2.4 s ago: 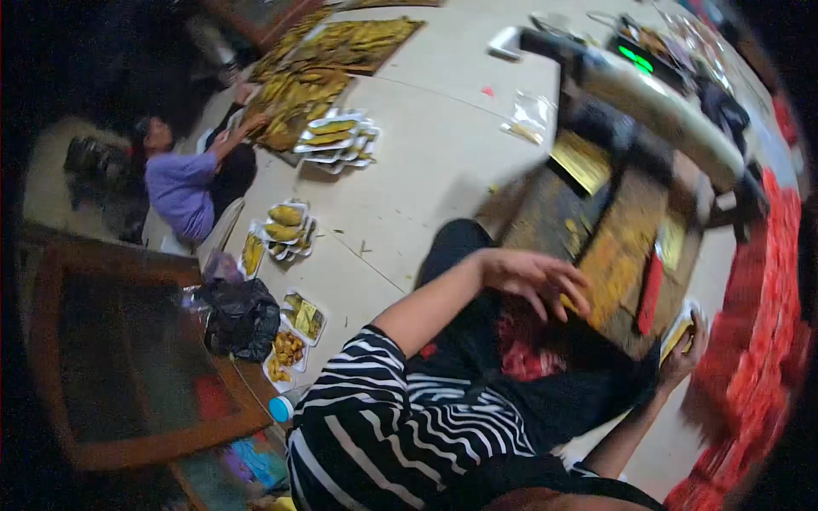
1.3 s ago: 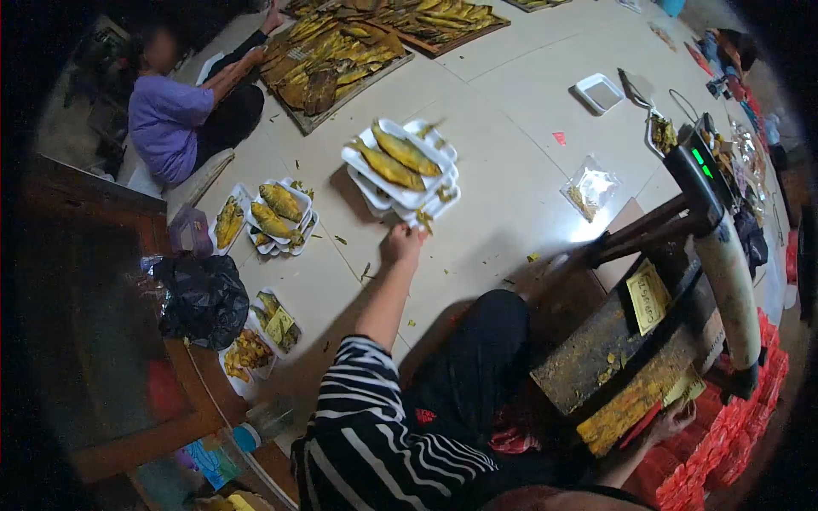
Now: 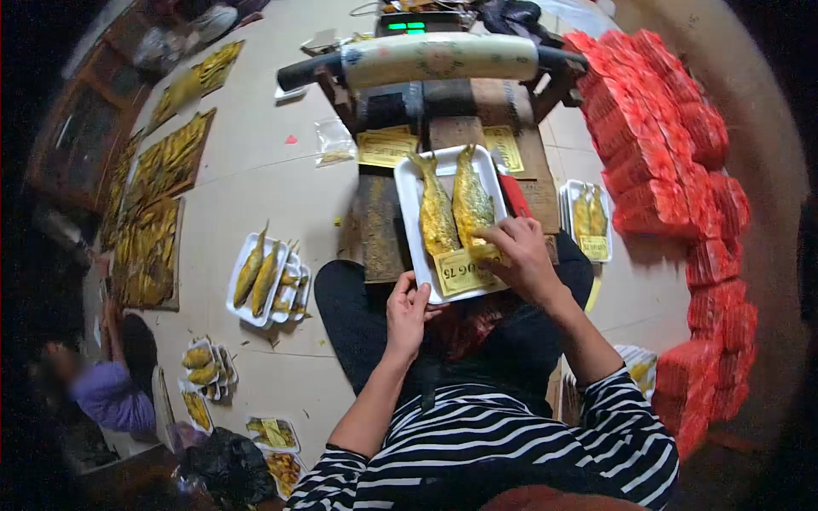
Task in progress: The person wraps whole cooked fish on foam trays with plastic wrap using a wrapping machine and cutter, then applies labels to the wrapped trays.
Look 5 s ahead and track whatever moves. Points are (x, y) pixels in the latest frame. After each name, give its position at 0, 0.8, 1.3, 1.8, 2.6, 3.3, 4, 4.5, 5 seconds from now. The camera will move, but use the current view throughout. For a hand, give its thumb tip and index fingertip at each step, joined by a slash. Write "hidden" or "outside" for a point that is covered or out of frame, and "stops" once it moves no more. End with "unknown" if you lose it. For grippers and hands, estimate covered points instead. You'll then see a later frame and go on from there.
foam tray with two fish: (452, 220) (457, 222) (457, 222) (456, 220) (464, 273) (460, 252) (467, 247) (466, 261) (461, 244)
yellow paper label: (465, 271) (464, 266) (464, 266) (460, 268) (459, 326) (453, 314) hidden hidden hidden
roll of plastic wrap: (438, 59) (438, 62) (442, 59) (446, 66) (456, 84) (447, 70) (443, 61) stops
red utility cutter: (514, 197) (514, 197) (514, 197) (514, 197) (514, 197) hidden hidden (402, 176) (515, 198)
left hand: (425, 283)/(427, 276) (386, 90)/(387, 89) (383, 213)/(383, 221) (430, 292)/(435, 292) (445, 328)/(449, 316) (436, 241)/(412, 202) (425, 197)/(423, 191) (404, 206)/(411, 210) (390, 216)/(399, 219)
right hand: (489, 264)/(482, 234) (516, 106)/(524, 97) (586, 163)/(568, 168) (534, 282)/(517, 280) (495, 326)/(480, 321) (521, 202)/(506, 180) (523, 209)/(521, 191) (446, 189)/(412, 175) (538, 229)/(522, 199)

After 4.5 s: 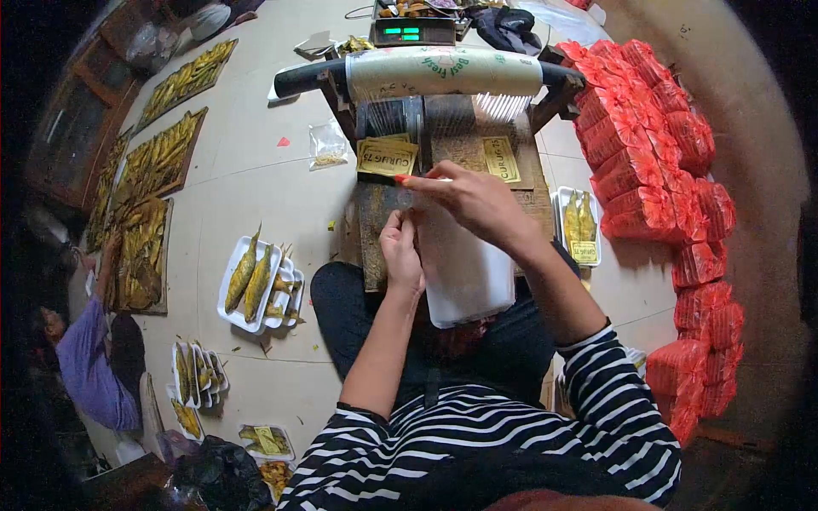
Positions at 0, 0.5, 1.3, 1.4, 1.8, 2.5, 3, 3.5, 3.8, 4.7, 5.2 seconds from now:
foam tray with two fish: (467, 266) (461, 248) (460, 257) (461, 256) (607, 350) (634, 391) stops
red utility cutter: (406, 181) (512, 205) (503, 220) stops
red plastic bag: hidden hidden hidden hidden hidden (633, 432) (633, 432) (609, 434) (668, 437) (606, 310) (619, 328)
left hand: (410, 211)/(417, 216) (393, 221)/(402, 224) (421, 224)/(397, 204) (434, 222)/(407, 197) (615, 342)/(617, 313) (597, 375)/(600, 363) (593, 352)/(593, 347) (592, 349)/(592, 343) (598, 348)/(598, 346) (554, 278)/(559, 269) (592, 322)/(592, 308)
right hand: (454, 196)/(421, 181) (536, 235)/(522, 206) (411, 192)/(401, 180) (438, 197)/(426, 177) (593, 332)/(602, 294) (638, 398)/(639, 393) (603, 425)/(598, 427) (592, 436)/(589, 437) (692, 448)/(687, 446) (648, 279)/(644, 280) (641, 314)/(638, 315)

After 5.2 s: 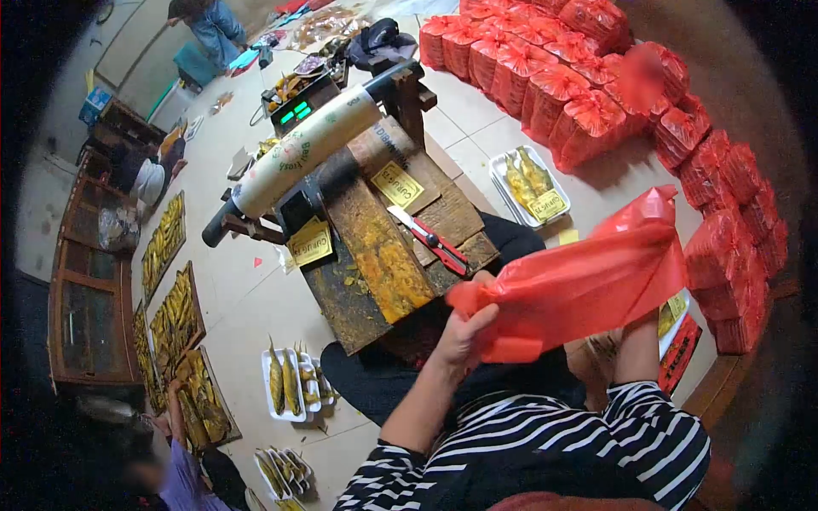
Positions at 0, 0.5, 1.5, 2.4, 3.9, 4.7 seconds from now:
red plastic bag: (575, 284) (536, 310) (520, 305) (447, 285) (380, 278) (380, 278)
stack of wrapped fish trays: (665, 323) (665, 323) (665, 323) (665, 323) (631, 315) (340, 201)
left hand: (503, 311)/(509, 291) (505, 340)/(504, 340) (510, 314)/(502, 312) (386, 345)/(374, 326) (612, 319)/(593, 315) (224, 203)/(259, 197)
right hand: (624, 237)/(623, 239) (574, 279)/(572, 275) (516, 325)/(514, 324) (509, 276)/(504, 267) (653, 309)/(655, 310) (490, 198)/(460, 184)

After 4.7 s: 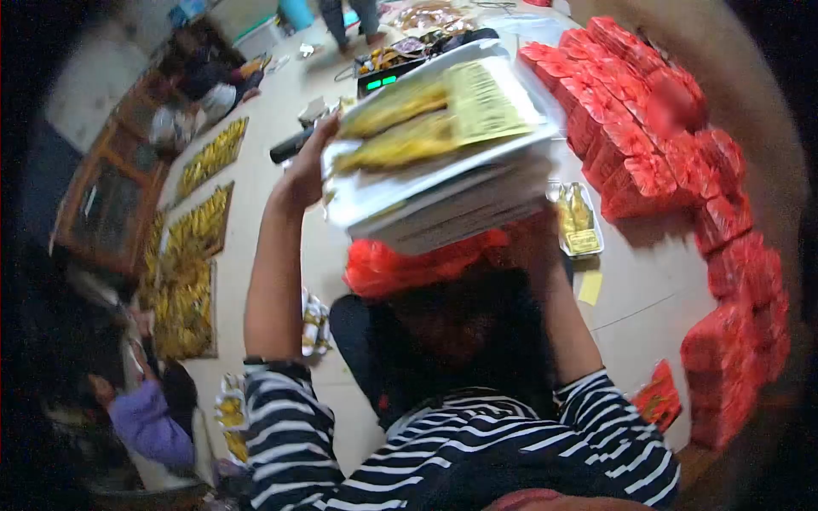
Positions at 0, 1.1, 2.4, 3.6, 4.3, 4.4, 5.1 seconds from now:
red plastic bag: (415, 266) (484, 200) (389, 225) (421, 184) (428, 195) (418, 208) (431, 200)
stack of wrapped fish trays: (441, 147) (393, 187) (391, 203) (396, 199) hidden hidden hidden
left hand: (339, 113)/(361, 126) (386, 225)/(373, 156) (308, 186)/(319, 198) (285, 94)/(301, 104) (332, 98)/(365, 85) (325, 110)/(339, 119) (352, 113)/(366, 123)
right hand: (547, 199)/(526, 182) (452, 104)/(451, 99) (450, 193)/(428, 163) (510, 32)/(477, 30) (392, 19)/(380, 28) (413, 31)/(403, 41) (357, 87)/(354, 82)

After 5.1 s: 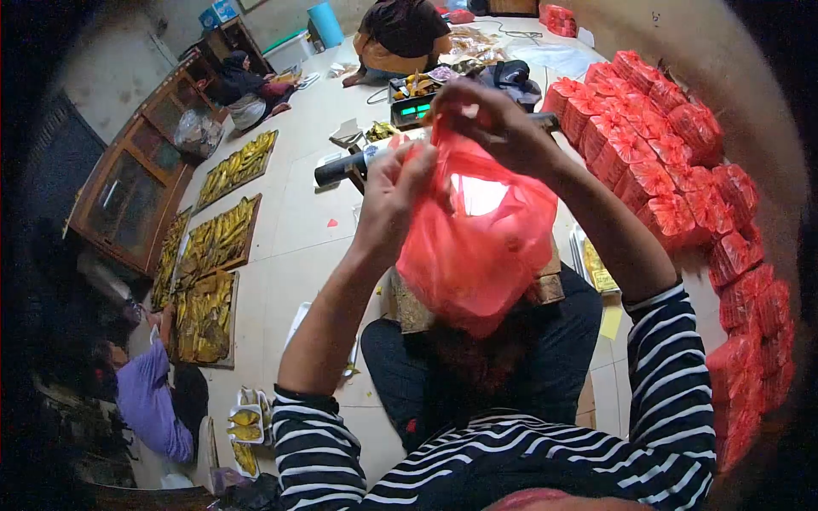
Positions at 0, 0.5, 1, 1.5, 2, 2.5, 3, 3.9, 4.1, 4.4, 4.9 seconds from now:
red plastic bag: (477, 236) (469, 251) (480, 247) (469, 250) (446, 273) (454, 274) (471, 258) (631, 294) (677, 327) (690, 347) (704, 336)
left hand: (441, 157)/(451, 168) (447, 166)/(444, 180) (419, 200)/(403, 206) (400, 248)/(411, 246) (471, 227)/(467, 190) (466, 219)/(452, 212) (454, 222)/(450, 220) (459, 263)/(434, 223) (441, 268)/(430, 245) (484, 270)/(476, 249) (555, 260)/(553, 241)
right hand: (443, 130)/(439, 124) (477, 201)/(469, 181) (530, 256)/(543, 244) (532, 185)/(550, 187) (448, 220)/(467, 208) (467, 231)/(471, 214) (494, 249)/(501, 245) (652, 279)/(650, 271) (694, 312)/(691, 303) (703, 349)/(703, 340) (692, 358)/(704, 339)

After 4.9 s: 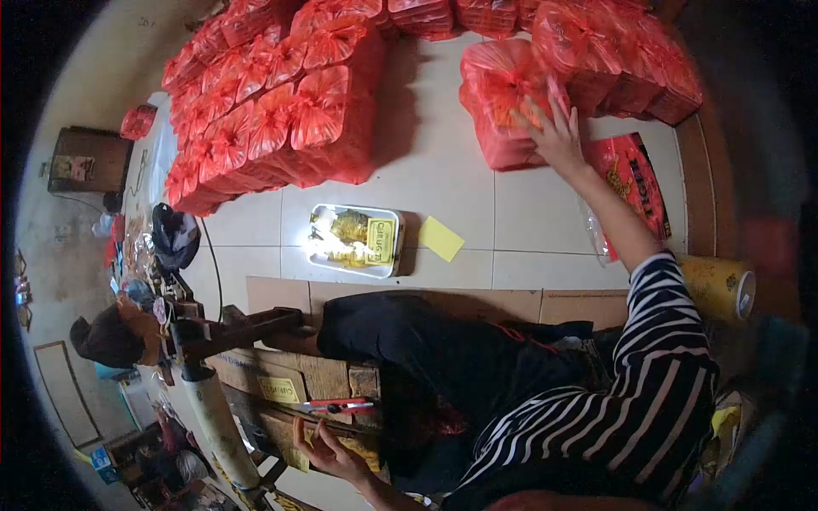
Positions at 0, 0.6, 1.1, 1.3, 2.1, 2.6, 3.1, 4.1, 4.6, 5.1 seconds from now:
roll of plastic wrap: (222, 434) (222, 434) (222, 434) (222, 434) (222, 434) (222, 434) (222, 434) (240, 499) (238, 469) hidden
red plastic bag: (511, 102) (501, 50) (499, 76) stops
foam tray with two fish: (393, 510) (393, 510) (393, 510) (393, 510) (368, 507) (340, 445) (342, 444) (342, 444) (342, 445) (357, 453)
yellow paper label: (279, 390) (279, 390) (279, 390) (279, 390) (261, 380) (353, 473) (366, 469) (366, 469) (381, 434) (402, 436)
left hand: (320, 430)/(300, 421) (345, 451)/(317, 458) (433, 507)/(447, 507) outside outside (367, 496)/(362, 483) (250, 446)/(246, 441) outside/(385, 510) (388, 477)/(392, 468) (407, 480)/(412, 471)
right hand: (535, 134)/(517, 110) (502, 76)/(501, 45) (380, 264)/(373, 247) (283, 364)/(273, 354) (267, 367)/(262, 364) (332, 475)/(328, 471) (268, 432)/(253, 426) (308, 441)/(333, 443) (390, 421)/(385, 418) (393, 448)/(395, 448)

